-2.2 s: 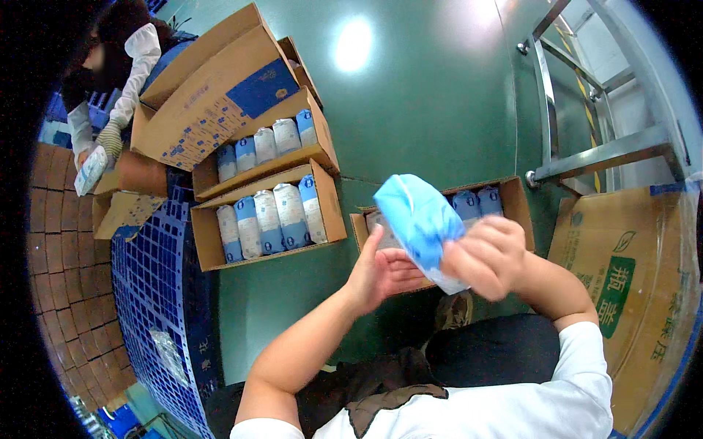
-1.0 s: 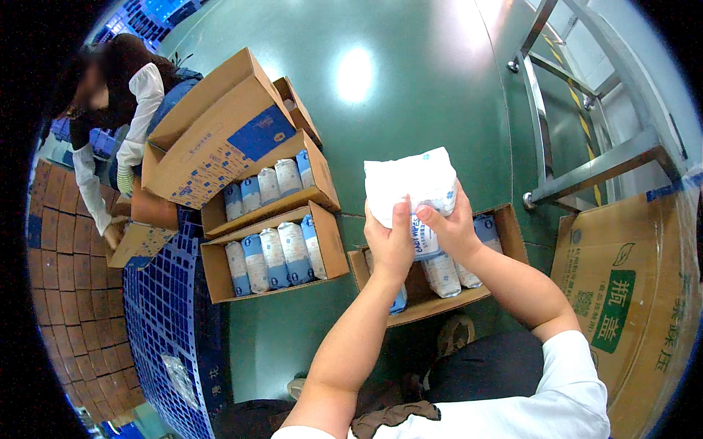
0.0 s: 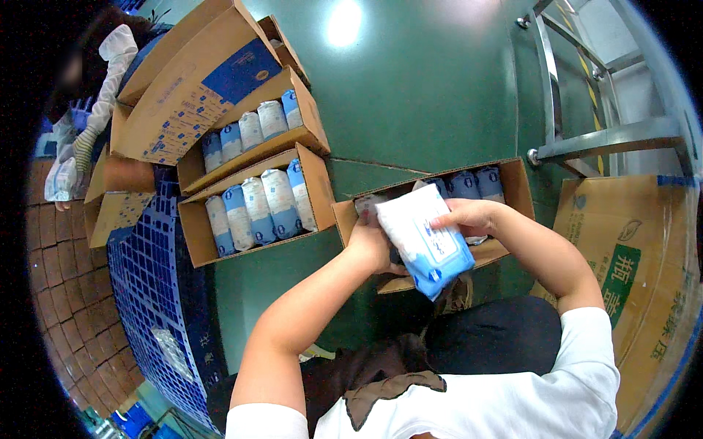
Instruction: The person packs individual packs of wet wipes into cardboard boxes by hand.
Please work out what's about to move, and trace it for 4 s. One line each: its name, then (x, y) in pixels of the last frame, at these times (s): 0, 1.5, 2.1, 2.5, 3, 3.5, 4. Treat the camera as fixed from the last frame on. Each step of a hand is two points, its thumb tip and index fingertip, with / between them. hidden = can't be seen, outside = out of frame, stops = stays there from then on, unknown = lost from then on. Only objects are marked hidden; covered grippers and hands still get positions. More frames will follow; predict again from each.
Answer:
blue and white wet wipes pack: (425, 239) (402, 239) stops
blue and white wet wipes pack: hidden (436, 213) (352, 169) (386, 157) (445, 157) (449, 215) (420, 202)
left hand: (406, 267)/(406, 218) (411, 246)/(408, 212) (335, 191)/(318, 164) (387, 158)/(348, 139) (408, 178)/(397, 160) (410, 262)/(417, 229) (413, 246)/(409, 230)
right hand: (429, 222)/(414, 216) (448, 207)/(455, 207) (453, 193)/(450, 167) (401, 178)/(406, 131) (467, 162)/(460, 134) (447, 205)/(453, 204) (431, 232)/(444, 199)

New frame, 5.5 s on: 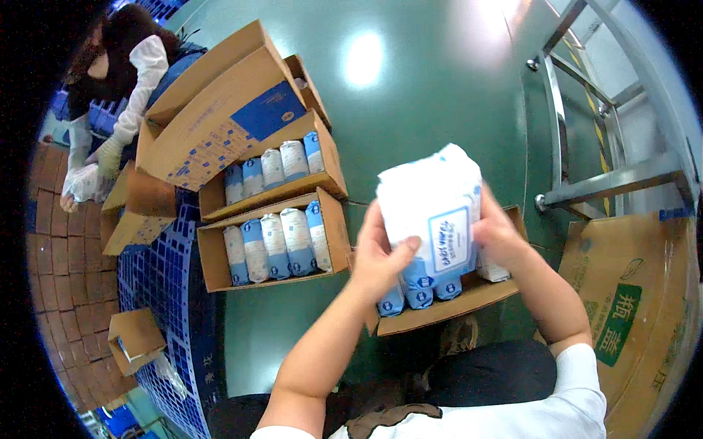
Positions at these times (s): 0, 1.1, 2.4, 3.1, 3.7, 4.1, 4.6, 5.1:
open cardboard box: (450, 291) (450, 291) (450, 291) (450, 291) (450, 291) (450, 291) (450, 291) (429, 274)
blue and white wet wipes pack: (432, 214) (485, 259) (451, 250) stops
blue and white wet wipes pack: (493, 267) hidden (491, 252) (389, 227) (435, 240) (505, 252) (483, 246) (490, 247)
left hand: (414, 236)/(391, 192) (459, 288)/(470, 258) (461, 297)/(471, 264) (406, 255)/(384, 217) (427, 241)/(410, 218) (478, 269)/(483, 254) (463, 290)/(470, 265) (378, 313)/(364, 310)
right hand: (476, 215)/(459, 177) (508, 264)/(487, 238) (494, 237)/(493, 231) (476, 264)/(481, 230) (443, 265)/(456, 216) (508, 273)/(522, 225) (490, 273)/(492, 251) (512, 240)/(515, 235)

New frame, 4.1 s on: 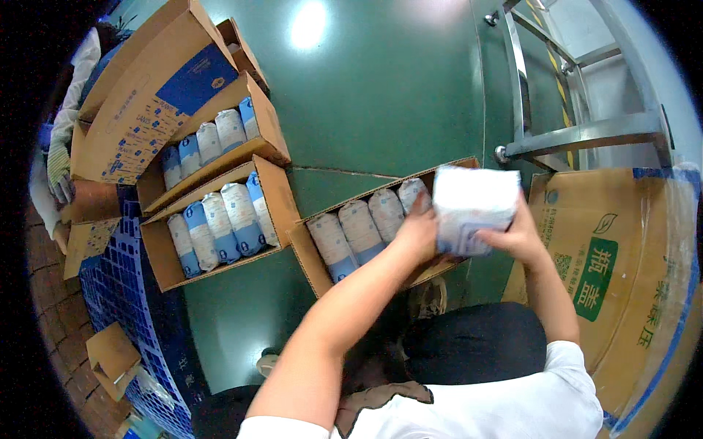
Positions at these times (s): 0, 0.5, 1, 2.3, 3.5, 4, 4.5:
open cardboard box: (384, 233) (384, 233) (385, 240) (153, 423) (359, 225) (397, 195) (400, 207)
open cardboard box: (220, 225) (220, 225) (220, 225) (220, 225) (364, 222) (398, 194) (400, 207)
blue and white wet wipes pack: (360, 230) (360, 230) (360, 230) (146, 429) hidden hidden hidden
blue and white wet wipes pack: (387, 216) (387, 216) (387, 216) (144, 428) hidden hidden hidden
blue and white wet wipes pack: (413, 200) (413, 200) (413, 200) (141, 427) hidden hidden hidden
blue and white wet wipes pack: (476, 209) (448, 203) (455, 203) hidden hidden hidden hidden
blue and white wet wipes pack: (183, 245) (183, 245) (183, 245) (183, 245) (308, 243) (351, 213) (349, 208)
blue and white wet wipes pack: (201, 236) (201, 236) (201, 236) (201, 236) (322, 235) (371, 232) (371, 232)
blue and white wet wipes pack: (221, 227) (221, 227) (221, 227) (221, 227) (346, 224) (387, 186) (387, 186)
blue and white wet wipes pack: (243, 218) (243, 218) (243, 218) (243, 218) (361, 216) (405, 187) (405, 187)
blue and white wet wipes pack: (263, 209) (263, 209) (263, 209) (263, 209) (407, 194) (449, 174) (449, 174)
left hand: (444, 227)/(449, 211) (430, 250)/(435, 223) (343, 282)/(328, 281) (157, 412)/(155, 417) (304, 276)/(300, 264) (326, 226)/(322, 224) (324, 235)/(296, 181)
right hand: (481, 230)/(491, 179) (458, 231)/(458, 208) (479, 195)/(481, 191) (170, 377)/(172, 373) (427, 167)/(419, 142) (341, 188)/(343, 180) (373, 220)/(374, 214)

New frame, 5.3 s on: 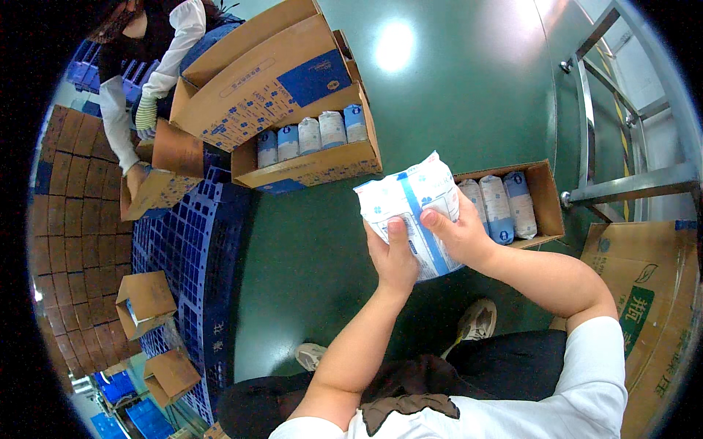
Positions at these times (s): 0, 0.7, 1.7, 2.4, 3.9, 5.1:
blue and white wet wipes pack: (414, 217) (465, 195) (371, 179) (447, 189) (410, 214) (410, 214)
blue and white wet wipes pack: (448, 240) (448, 240) (448, 240) (448, 240) (448, 221) (419, 197)
left hand: (393, 219)/(385, 195) (389, 211)/(388, 198) (343, 147)/(343, 150) (386, 182)/(375, 170) (425, 249)/(422, 242) (398, 173)/(394, 165)
right hand: (422, 215)/(420, 185) (477, 185)/(460, 179) (360, 148)/(382, 143) (457, 210)/(449, 167) (457, 215)/(456, 210) (423, 181)/(426, 165)

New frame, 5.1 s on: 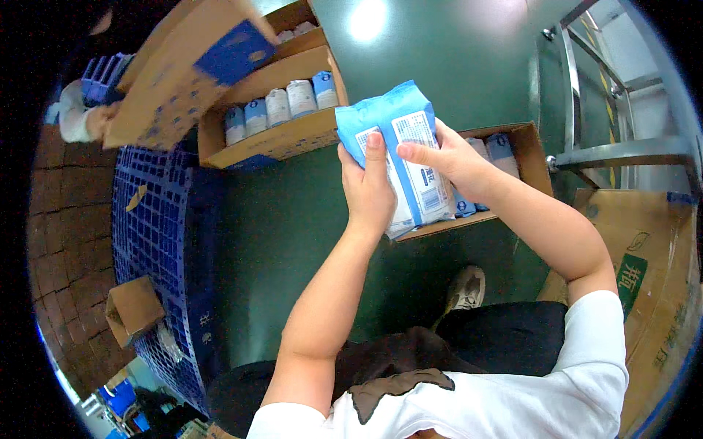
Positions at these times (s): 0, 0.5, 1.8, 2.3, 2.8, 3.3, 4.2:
blue and white wet wipes pack: (398, 159) (485, 141) (456, 181) stops
blue and white wet wipes pack: (464, 204) (464, 204) (449, 183) (470, 182) (374, 167) (380, 170) (443, 114)
left hand: (373, 135)/(369, 128) (424, 169)/(421, 169) (423, 211)/(426, 178) (433, 188)/(432, 168) (362, 173)/(346, 158) (350, 170)/(349, 153) (369, 120)/(399, 126)
right hand: (401, 142)/(403, 126) (484, 161)/(480, 116) (439, 179)/(453, 169) (476, 175)/(491, 175) (378, 156)/(378, 135) (377, 158)/(383, 139) (455, 97)/(436, 99)

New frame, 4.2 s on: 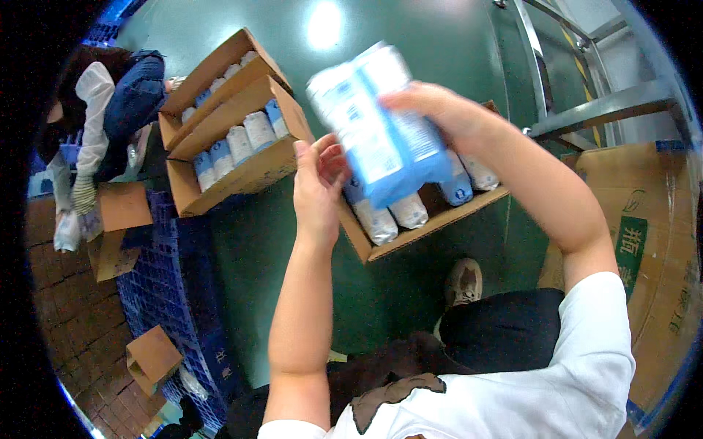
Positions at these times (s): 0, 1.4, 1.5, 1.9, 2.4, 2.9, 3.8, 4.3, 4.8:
blue and white wet wipes pack: (379, 124) (401, 177) stops
blue and white wet wipes pack: (454, 181) (454, 181) (454, 181) (439, 170) (306, 220) (327, 195) (462, 160) (453, 167) (436, 192)
left hand: (309, 148)/(345, 143) (411, 208)/(410, 177) (418, 221)/(422, 182) (414, 214)/(422, 190) (341, 213)/(319, 173) (316, 179)/(324, 171) (446, 206)/(440, 186) (438, 221)/(434, 190) (427, 225)/(422, 199)
right hand: (382, 105)/(375, 106) (430, 174)/(435, 170) (438, 156)/(449, 146) (449, 160)/(456, 154) (384, 185)/(372, 159) (340, 183)/(347, 154) (473, 171)/(455, 127) (462, 187)/(458, 137) (455, 182)/(459, 177)

